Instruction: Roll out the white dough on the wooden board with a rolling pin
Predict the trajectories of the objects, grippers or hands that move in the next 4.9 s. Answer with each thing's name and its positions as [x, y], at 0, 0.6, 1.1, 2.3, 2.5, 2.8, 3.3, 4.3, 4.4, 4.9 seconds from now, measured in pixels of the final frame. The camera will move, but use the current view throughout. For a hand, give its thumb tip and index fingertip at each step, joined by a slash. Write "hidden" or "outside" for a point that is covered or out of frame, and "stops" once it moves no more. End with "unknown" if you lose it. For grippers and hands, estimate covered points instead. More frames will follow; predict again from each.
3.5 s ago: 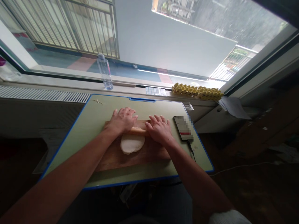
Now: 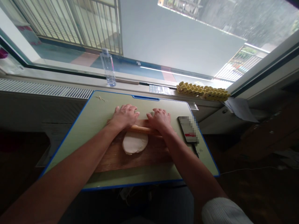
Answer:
left hand: [138, 113]/[136, 109] [138, 114]/[136, 110] [137, 120]/[136, 114] [137, 124]/[136, 118] [138, 121]/[136, 116] [138, 118]/[136, 113] [137, 111]/[134, 109] [136, 109]/[134, 108] [136, 110]/[133, 109] [136, 115]/[133, 112]
right hand: [149, 114]/[153, 112] [149, 115]/[153, 113] [149, 120]/[152, 116] [149, 122]/[150, 117] [149, 119]/[151, 116] [148, 117]/[151, 114] [149, 113]/[151, 110] [150, 110]/[152, 107] [149, 111]/[152, 108] [150, 117]/[152, 113]

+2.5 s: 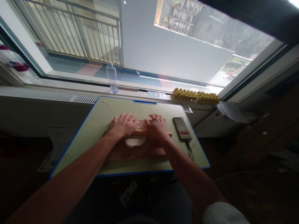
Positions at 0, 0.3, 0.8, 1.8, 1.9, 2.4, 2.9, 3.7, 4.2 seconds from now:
left hand: [138, 121]/[136, 117] [138, 119]/[136, 115] [137, 112]/[135, 112] [136, 111]/[134, 111] [136, 112]/[134, 111] [136, 116]/[134, 114] [136, 119]/[134, 116] [134, 127]/[133, 122] [136, 123]/[134, 119]
right hand: [147, 119]/[149, 117] [147, 118]/[150, 116] [147, 114]/[150, 112] [148, 112]/[151, 110] [148, 113]/[150, 111] [148, 118]/[150, 115] [148, 121]/[149, 118] [148, 127]/[148, 122] [148, 123]/[149, 118]

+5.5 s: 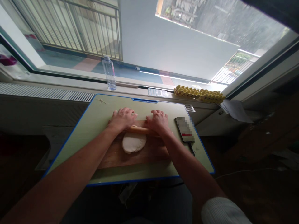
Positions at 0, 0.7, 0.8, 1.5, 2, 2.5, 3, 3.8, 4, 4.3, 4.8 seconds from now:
wooden rolling pin: [141, 130] [141, 130] [141, 130] [140, 132] [139, 133] [139, 134] [139, 136] [139, 142] [138, 144] [139, 144] [139, 140]
left hand: [136, 114]/[134, 113] [136, 115]/[133, 113] [136, 115]/[133, 113] [135, 117]/[134, 114] [135, 119]/[134, 115] [135, 120]/[134, 117] [134, 124]/[133, 120] [133, 132]/[132, 126] [132, 135]/[132, 125] [132, 136]/[131, 124] [133, 130]/[132, 122]
right hand: [149, 117]/[151, 113] [148, 117]/[151, 113] [149, 117]/[151, 113] [148, 119]/[150, 115] [148, 121]/[150, 116] [147, 123]/[149, 118] [148, 125]/[150, 118] [146, 132]/[149, 123] [146, 135]/[149, 125] [146, 135]/[149, 126] [146, 130]/[148, 123]

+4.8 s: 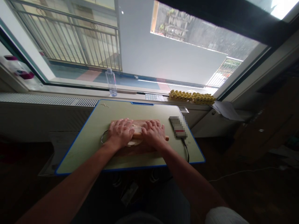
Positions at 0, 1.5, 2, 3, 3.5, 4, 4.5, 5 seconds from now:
wooden rolling pin: [138, 136] [139, 131] [139, 129] [140, 127] [140, 127] [139, 128] [139, 129] [138, 130]
left hand: [132, 128]/[132, 121] [135, 119]/[134, 115] [135, 116]/[133, 114] [135, 111]/[133, 111] [135, 111]/[133, 110] [135, 113]/[133, 113] [135, 116]/[133, 115] [134, 119]/[133, 116]
right hand: [144, 127]/[146, 122] [145, 120]/[148, 116] [146, 118]/[149, 114] [146, 115]/[149, 113] [147, 115]/[149, 112] [146, 117]/[149, 114] [146, 118]/[148, 116] [145, 120]/[148, 117]

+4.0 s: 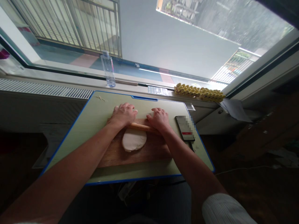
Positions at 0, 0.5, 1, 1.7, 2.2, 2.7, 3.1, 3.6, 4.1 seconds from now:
wooden rolling pin: [141, 127] [140, 129] [140, 130] [139, 137] [138, 148] [138, 147] [139, 140] [140, 134] [139, 129]
left hand: [136, 111]/[133, 109] [136, 113]/[133, 112] [135, 118]/[133, 114] [133, 128]/[133, 121] [131, 149]/[131, 132] [130, 146]/[131, 131] [132, 133]/[133, 124] [135, 123]/[133, 116] [136, 118]/[135, 111]
right hand: [149, 115]/[152, 111] [149, 117]/[151, 113] [148, 120]/[151, 115] [146, 127]/[150, 118] [145, 142]/[148, 132] [145, 139]/[147, 131] [145, 130]/[148, 123] [148, 122]/[150, 115] [148, 118]/[151, 112]

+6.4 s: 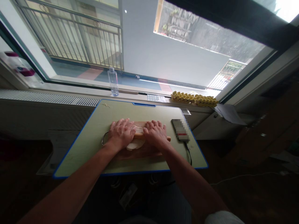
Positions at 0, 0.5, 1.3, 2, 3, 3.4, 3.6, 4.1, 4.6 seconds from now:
wooden rolling pin: [139, 136] [139, 141] [138, 143] [139, 135] [140, 132] [140, 135] [140, 136] [139, 141] [137, 146]
left hand: [134, 128]/[133, 123] [133, 136]/[132, 128] [133, 140]/[131, 130] [136, 125]/[136, 120] [138, 121]/[137, 115] [136, 125]/[136, 120] [135, 127]/[135, 122] [133, 136]/[132, 127] [132, 149]/[130, 135]
right hand: [145, 128]/[147, 123] [144, 134]/[146, 129] [143, 138]/[145, 133] [146, 127]/[149, 123] [147, 124]/[150, 119] [145, 127]/[149, 122] [145, 129]/[149, 123] [142, 136]/[147, 129] [142, 146]/[148, 135]

